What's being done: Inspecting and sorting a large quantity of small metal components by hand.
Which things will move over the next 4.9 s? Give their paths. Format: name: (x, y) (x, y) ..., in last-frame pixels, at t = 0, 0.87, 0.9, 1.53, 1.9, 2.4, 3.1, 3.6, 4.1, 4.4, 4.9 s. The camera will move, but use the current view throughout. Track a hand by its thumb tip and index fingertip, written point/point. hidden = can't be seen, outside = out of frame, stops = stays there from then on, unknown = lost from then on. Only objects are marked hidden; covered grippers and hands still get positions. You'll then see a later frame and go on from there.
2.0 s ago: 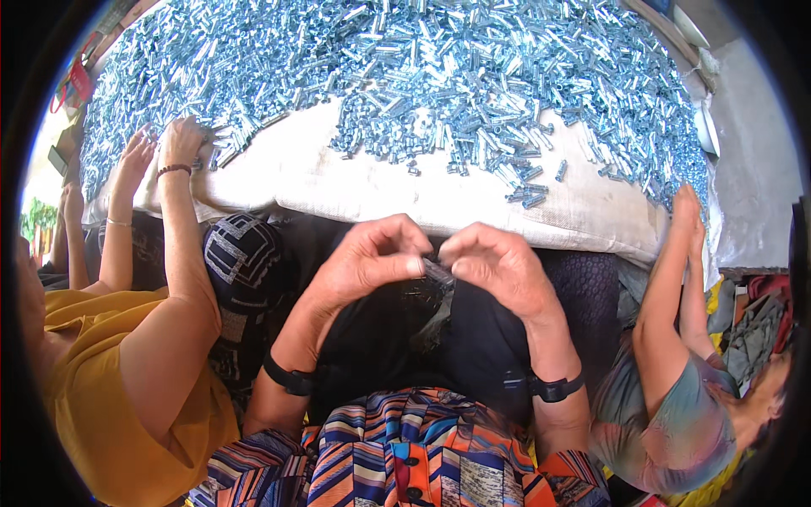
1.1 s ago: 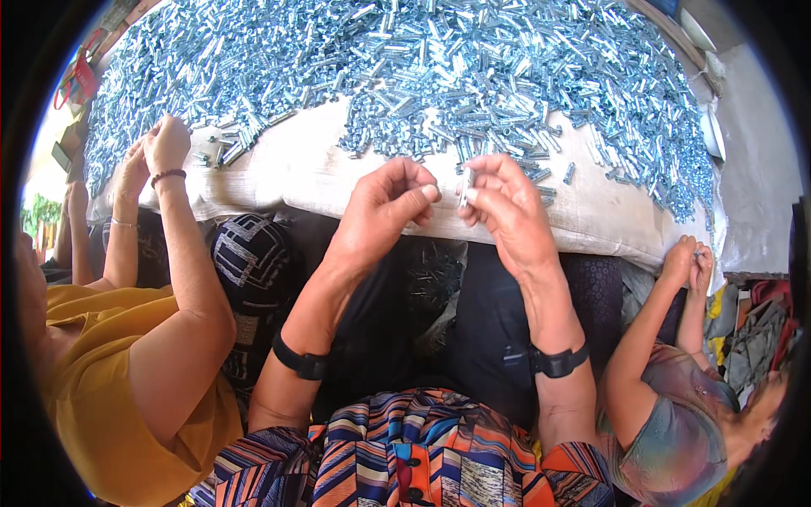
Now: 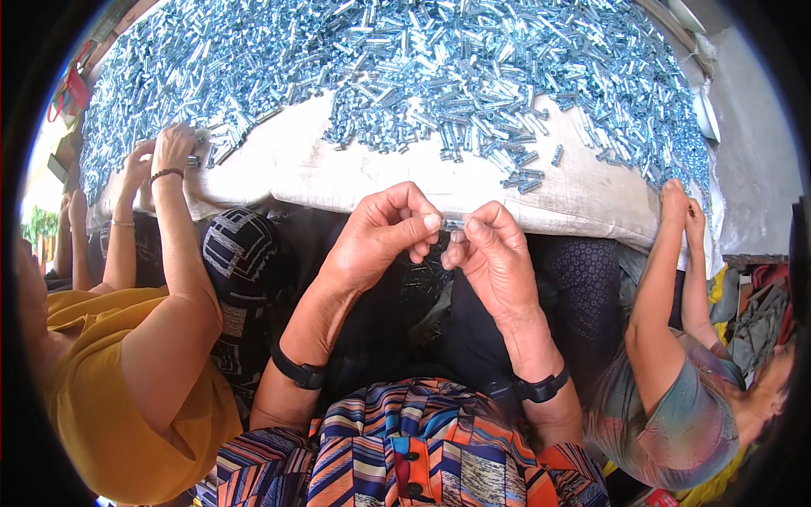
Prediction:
silver metal sleeve: (452, 226) (449, 232) (449, 232) (459, 241) (453, 233) (454, 255) hidden hidden hidden hidden hidden
silver metal sleeve: hidden hidden hidden hidden hidden hidden (479, 124) (477, 166) (465, 204) (463, 209) (462, 228)
left hand: (433, 215)/(432, 219) (426, 216)/(429, 223) (427, 217)/(430, 225) (445, 235)/(443, 240) (434, 225)/(436, 229) (443, 246)/(442, 249) (439, 167)/(430, 158) (426, 160)/(420, 154) (443, 200)/(458, 194) (439, 203)/(449, 199) (445, 226)/(446, 226)
right hand: (476, 221)/(473, 228) (471, 231)/(471, 230) (471, 232)/(471, 231) (478, 238)/(477, 241) (474, 234)/(473, 237) (473, 248)/(469, 255) (487, 132)/(489, 123) (485, 175)/(482, 171) (487, 204)/(482, 201) (485, 212)/(481, 209) (487, 224)/(475, 228)

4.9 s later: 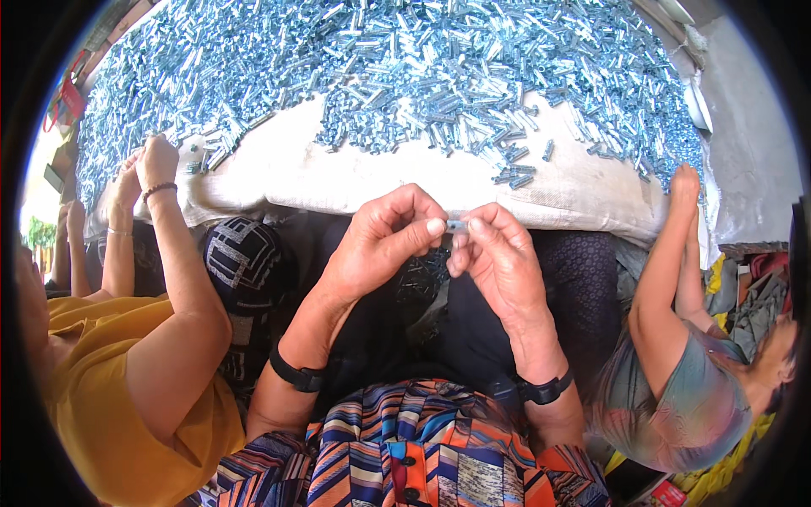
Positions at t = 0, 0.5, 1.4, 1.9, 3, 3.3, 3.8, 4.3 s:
silver metal sleeve: (456, 226) (455, 251) hidden hidden hidden hidden hidden hidden
silver metal sleeve: hidden hidden hidden (479, 142) (463, 220) (459, 255) hidden hidden
small metal cone nut: hidden hidden hidden (414, 161) (452, 221) hidden hidden hidden
left hand: (439, 224)/(440, 224) (442, 252)/(439, 254) (441, 152)/(441, 146) (408, 161)/(412, 158) (446, 223)/(445, 222) (453, 262)/(451, 257) (411, 190)/(405, 187) (413, 143)/(403, 131)
right hand: (481, 220)/(470, 225) (470, 241)/(457, 251) (479, 148)/(485, 143) (480, 150)/(484, 142) (486, 221)/(481, 223) (479, 241)/(475, 251) (499, 198)/(515, 190) (512, 180)/(515, 172)

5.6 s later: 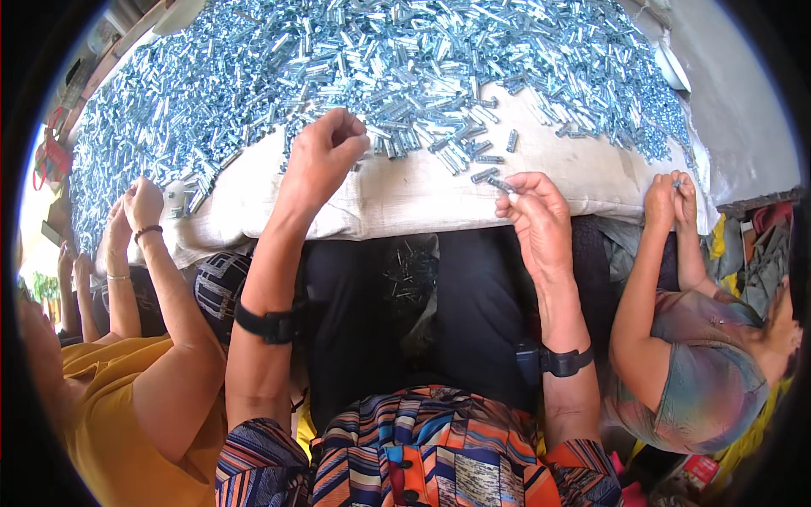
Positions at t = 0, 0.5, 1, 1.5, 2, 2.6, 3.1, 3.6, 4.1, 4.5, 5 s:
silver metal sleeve: (501, 185) (446, 218) (442, 236) (435, 231) (414, 289) hidden hidden hidden hidden hidden hidden
silver metal sleeve: hidden hidden hidden hidden hidden (386, 135) (407, 180) (412, 216) (415, 279) (412, 287) hidden
small metal cone nut: hidden (408, 214) (418, 222) (423, 232) hidden hidden hidden hidden hidden hidden hidden
left hand: (362, 141)/(359, 138) (404, 218)/(412, 212) (409, 222)/(415, 217) (417, 234)/(420, 228) (408, 304)/(402, 283) (366, 156)/(356, 151) (366, 176)/(372, 176) (385, 208)/(392, 208) (400, 290)/(401, 273) (385, 285)/(395, 276) (354, 152)/(356, 140)
right hand: (515, 194)/(509, 182) (467, 218)/(464, 211) (449, 232)/(446, 223) (457, 226)/(459, 231) (434, 276)/(433, 278) (392, 138)/(400, 133) (420, 189)/(422, 182) (434, 222)/(436, 216) (436, 272)/(437, 273) (432, 275)/(433, 279) (421, 161)/(425, 157)

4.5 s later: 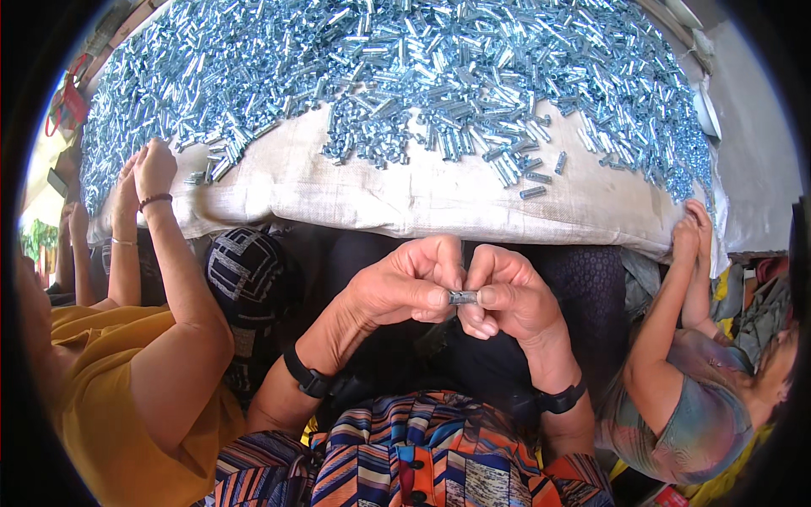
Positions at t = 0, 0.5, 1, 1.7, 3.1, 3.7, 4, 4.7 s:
silver metal sleeve: hidden hidden (461, 129) (464, 203) (443, 268) hidden hidden hidden
silver metal sleeve: hidden hidden hidden hidden hidden hidden (451, 166) (443, 216)
left hand: (439, 292)/(446, 282) (406, 145)/(410, 133) (414, 145)/(415, 139) (446, 208)/(456, 193) (430, 260)/(423, 250) (373, 179)/(363, 172) (387, 170)/(373, 165) (418, 209)/(420, 205)
right hand: (484, 287)/(482, 290) (475, 167)/(480, 164) (463, 133)/(468, 130) (477, 213)/(479, 210) (466, 256)/(462, 250) (452, 150)/(457, 143) (462, 174)/(462, 163) (466, 218)/(457, 212)

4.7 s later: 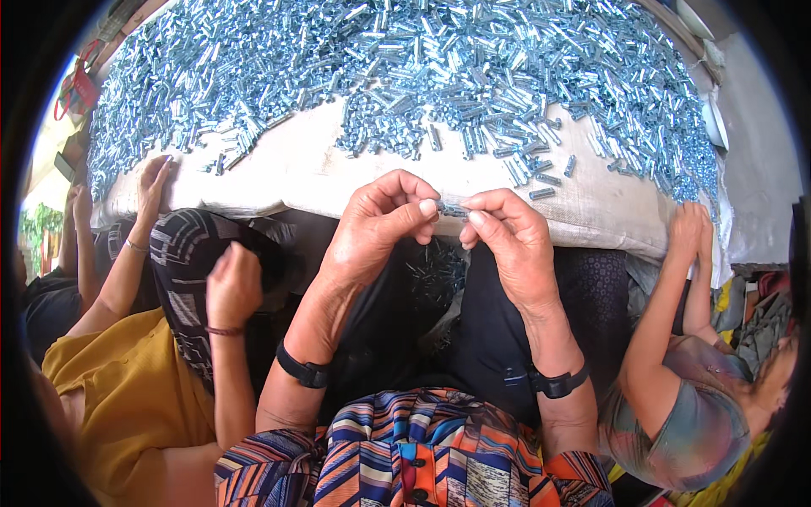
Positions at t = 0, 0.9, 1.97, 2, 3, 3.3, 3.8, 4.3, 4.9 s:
silver metal sleeve: (454, 210) (457, 236) hidden hidden hidden hidden hidden hidden hidden
silver metal sleeve: hidden hidden (483, 154) (483, 154) (479, 172) (488, 194) (486, 213) (493, 241) hidden
small metal cone nut: hidden hidden hidden hidden hidden (463, 192) (470, 208) hidden hidden
left hand: (429, 203)/(431, 199) (432, 221)/(435, 224) (411, 167)/(400, 157) (415, 164)/(403, 156) (397, 163)/(393, 156) (450, 187)/(459, 185) (462, 198)/(468, 201) (475, 230)/(480, 228) (398, 167)/(380, 162)
right hand: (476, 214)/(467, 208) (481, 238)/(470, 233) (483, 172)/(485, 168) (481, 162)/(483, 157) (491, 171)/(487, 158) (507, 197)/(506, 191) (506, 221)/(506, 214) (514, 243)/(509, 241) (446, 138)/(448, 133)

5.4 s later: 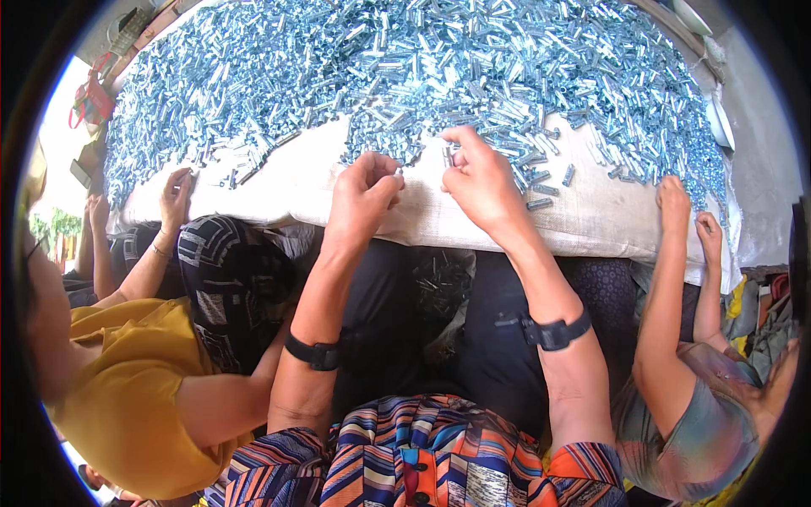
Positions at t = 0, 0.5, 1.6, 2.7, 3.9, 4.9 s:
silver metal sleeve: (449, 157) (478, 219) hidden hidden hidden hidden
silver metal sleeve: hidden hidden hidden (463, 146) (450, 262) (455, 283)
small metal cone nut: (399, 172) (464, 220) hidden hidden hidden hidden
small metal cone nut: hidden hidden hidden (380, 183) (441, 260) hidden
left hand: (395, 179)/(396, 175) (457, 220)/(458, 214) (405, 219)/(399, 216) (378, 184)/(381, 178) (439, 263)/(433, 252) (445, 290)/(443, 276)
right hand: (447, 171)/(450, 152) (502, 208)/(505, 216) (475, 247)/(475, 246) (473, 155)/(470, 145) (471, 252)/(469, 258) (472, 275)/(472, 280)

